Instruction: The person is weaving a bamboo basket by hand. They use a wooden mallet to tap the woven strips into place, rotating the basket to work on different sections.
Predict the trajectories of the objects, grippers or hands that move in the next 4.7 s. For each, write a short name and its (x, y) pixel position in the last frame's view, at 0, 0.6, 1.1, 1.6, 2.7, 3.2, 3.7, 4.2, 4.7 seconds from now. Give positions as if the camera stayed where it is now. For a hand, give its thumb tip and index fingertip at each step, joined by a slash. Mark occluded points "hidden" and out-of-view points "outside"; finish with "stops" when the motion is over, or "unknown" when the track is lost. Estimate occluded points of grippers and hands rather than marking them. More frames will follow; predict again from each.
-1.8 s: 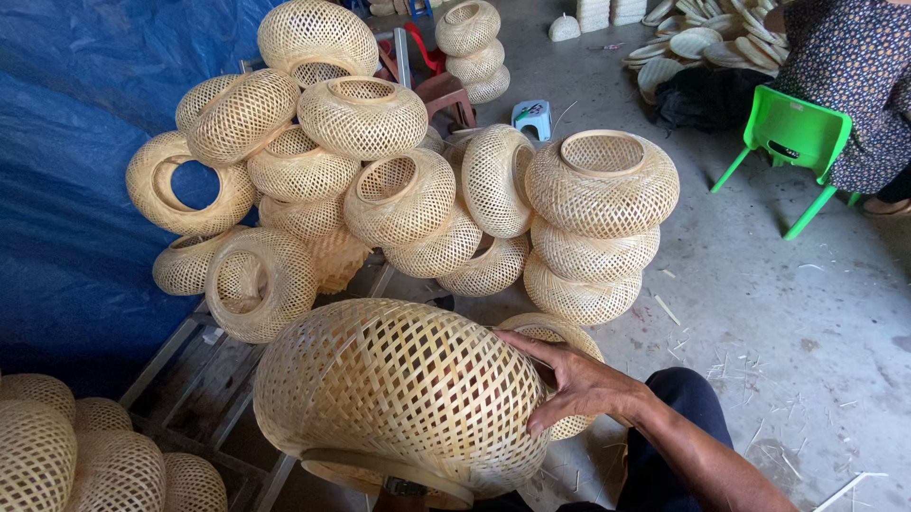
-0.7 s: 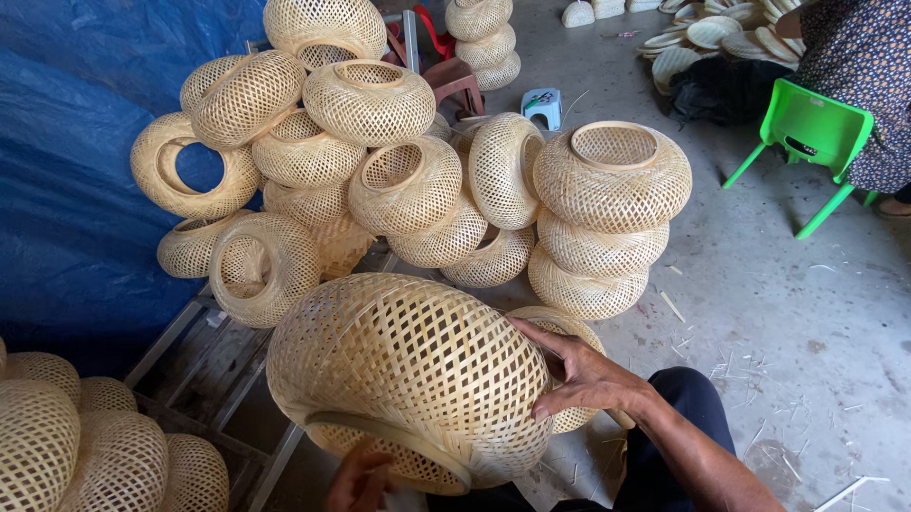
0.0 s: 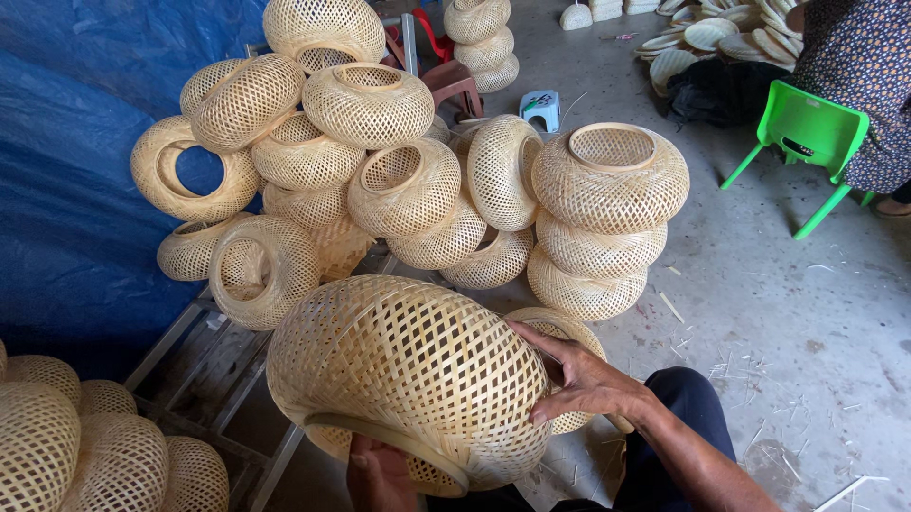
round woven bamboo basket: (407, 383) (411, 380) (414, 379) (401, 365) (398, 354) (403, 363) (407, 372) (408, 378) (404, 380)
knife with wooden handle: (595, 397) (593, 400) (595, 409) (591, 420) (593, 416) (567, 398) (558, 403) stops
left hand: (357, 452)/(375, 401) (361, 418)/(371, 371) (357, 395)/(368, 370) (354, 378)/(353, 356) (372, 374)/(371, 357) (376, 379)/(374, 363) (375, 383)/(377, 375) (322, 406)/(351, 371) (349, 391)/(364, 366)
right hand: (535, 429)/(509, 323) (529, 425)/(514, 324) (535, 440)/(519, 331) (547, 389)/(551, 339) (566, 388)/(554, 384) (542, 383)/(527, 357) (527, 426)/(520, 355) (525, 430)/(536, 361) (522, 435)/(521, 369)

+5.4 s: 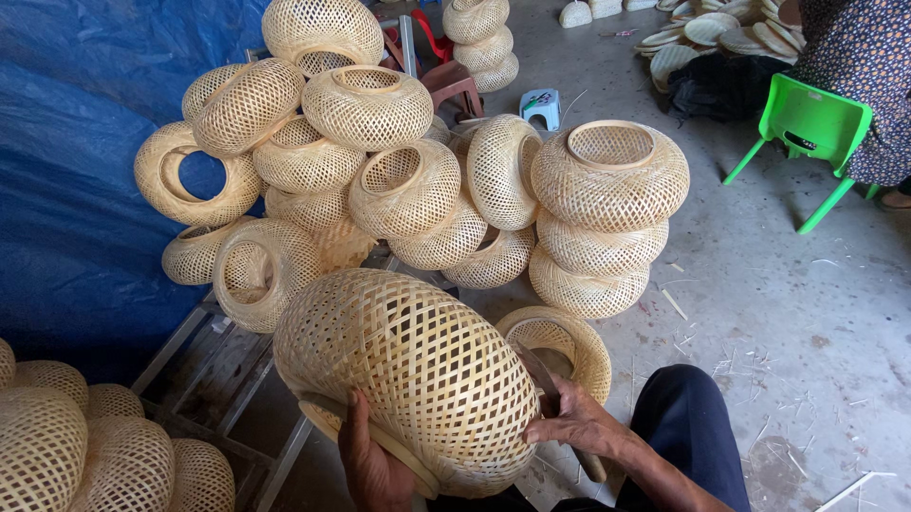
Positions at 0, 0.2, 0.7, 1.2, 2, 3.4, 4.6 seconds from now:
round woven bamboo basket: (406, 381) (406, 381) (406, 380) (406, 385) (408, 382) (408, 380) (418, 301)
knife with wooden handle: (562, 410) (563, 410) (563, 411) (562, 413) (564, 414) (560, 414) (602, 381)
left hand: (351, 394)/(369, 372) (352, 393)/(370, 370) (345, 395)/(365, 374) (350, 396)/(363, 371) (359, 398)/(355, 370) (337, 394)/(353, 368) (370, 295)/(365, 273)
right hand: (525, 437)/(522, 365) (526, 437)/(519, 369) (525, 437)/(520, 364) (523, 438)/(529, 364) (526, 440)/(522, 369) (523, 438)/(519, 371) (570, 365)/(560, 348)

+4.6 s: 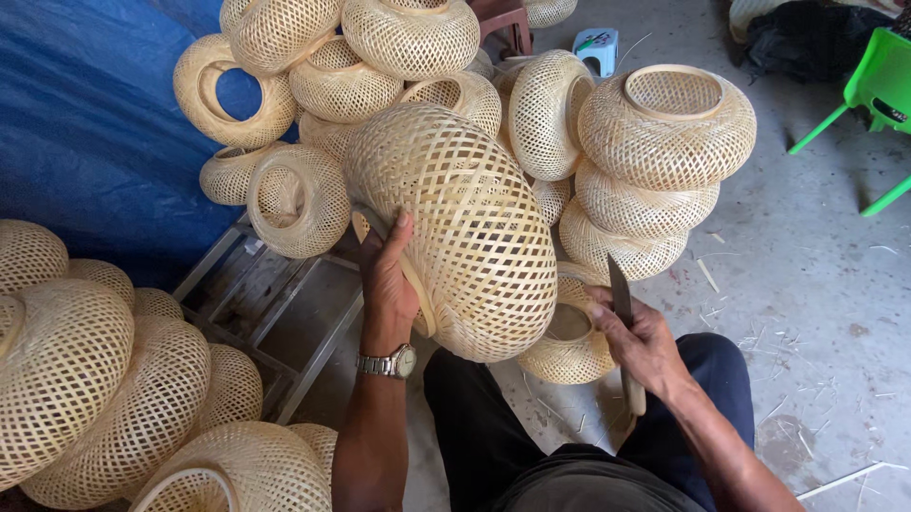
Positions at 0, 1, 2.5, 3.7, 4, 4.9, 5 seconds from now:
round woven bamboo basket: (450, 230) (495, 269) (457, 285) (452, 249) (460, 257) (420, 263) (412, 265)
knife with wooden handle: (626, 333) (615, 275) (587, 336) (610, 314) (595, 291) (590, 303) (582, 304)
left hand: (403, 218)/(399, 197) (457, 206)/(463, 191) (409, 237)/(412, 225) (392, 227)/(402, 209) (394, 222)/(407, 210) (380, 219)/(371, 203) (376, 221)/(365, 204)
right hand: (596, 313)/(587, 296) (581, 304)/(553, 270) (544, 335)/(554, 287) (567, 310)/(562, 289) (544, 299)/(533, 270) (555, 288)/(545, 247) (547, 296)/(538, 255)

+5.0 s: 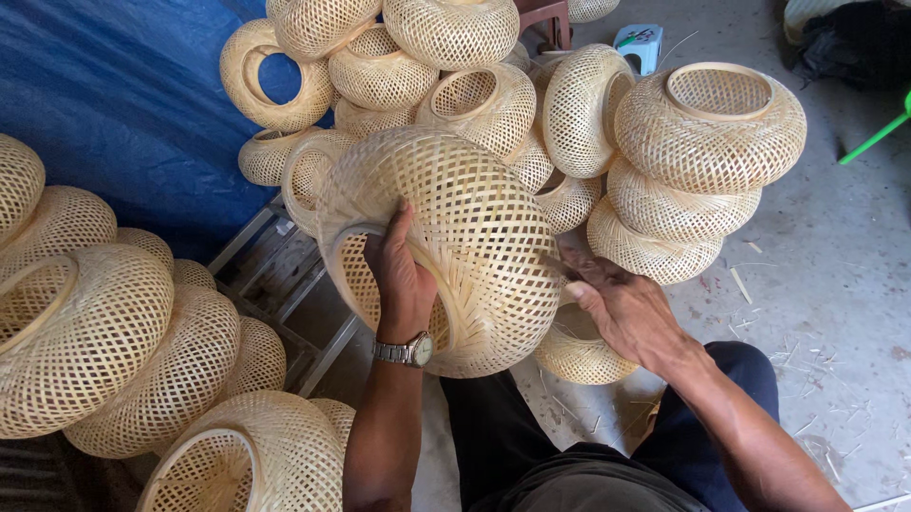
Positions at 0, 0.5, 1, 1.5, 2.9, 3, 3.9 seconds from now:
round woven bamboo basket: (438, 250) (428, 248) (433, 245) (437, 246) (453, 270) (455, 267) (440, 266)
knife with wooden handle: (605, 296) (650, 278) (654, 274) (656, 274) (611, 331) (614, 330) (624, 310)
left hand: (408, 205)/(397, 189) (415, 185)/(409, 171) (421, 183)/(424, 175) (425, 181)/(428, 174) (506, 289)/(489, 253) (513, 300)/(492, 257) (515, 292)/(484, 252)
right hand: (570, 287)/(564, 246) (552, 303)/(515, 259) (554, 297)/(509, 256) (571, 289)/(511, 267) (560, 310)/(569, 261) (561, 310)/(569, 261) (542, 308)/(545, 242)

